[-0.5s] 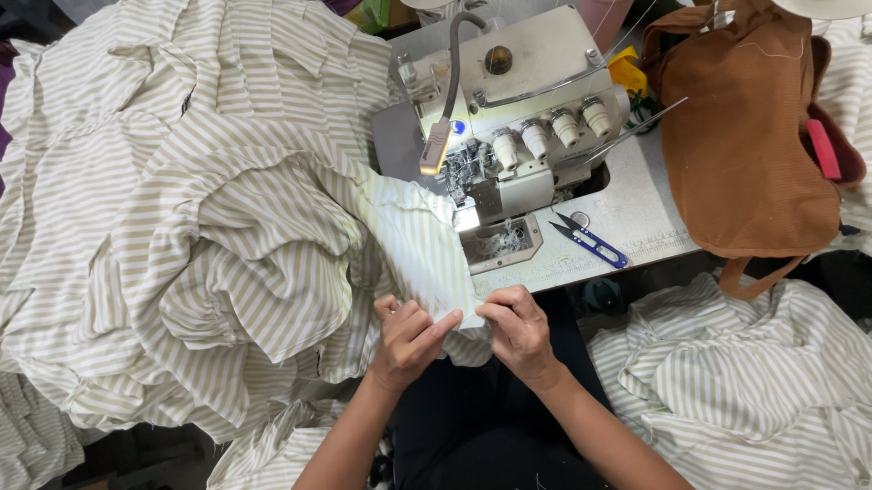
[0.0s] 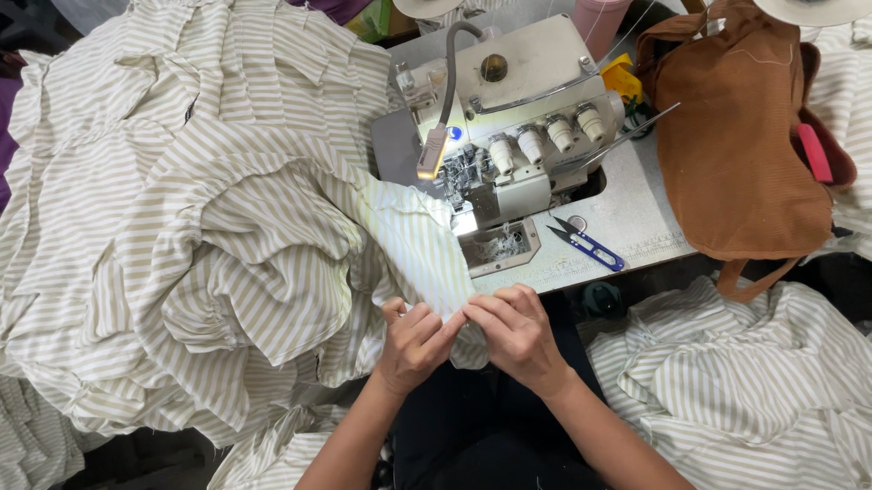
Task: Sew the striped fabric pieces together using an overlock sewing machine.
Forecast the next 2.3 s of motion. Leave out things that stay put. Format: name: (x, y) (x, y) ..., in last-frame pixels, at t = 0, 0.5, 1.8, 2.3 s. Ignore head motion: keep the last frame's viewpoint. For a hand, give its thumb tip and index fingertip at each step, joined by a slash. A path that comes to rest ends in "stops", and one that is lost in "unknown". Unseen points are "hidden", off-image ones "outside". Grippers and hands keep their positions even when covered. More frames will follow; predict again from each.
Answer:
beige and white striped fabric garment: (405, 250) (406, 258) (431, 268) (437, 259)
left hand: (453, 319)/(472, 312) (425, 324)/(428, 324) (434, 196)/(428, 188) (434, 173)/(424, 162)
right hand: (474, 305)/(463, 309) (489, 296)/(486, 294) (470, 258)/(473, 265) (474, 238)/(476, 245)

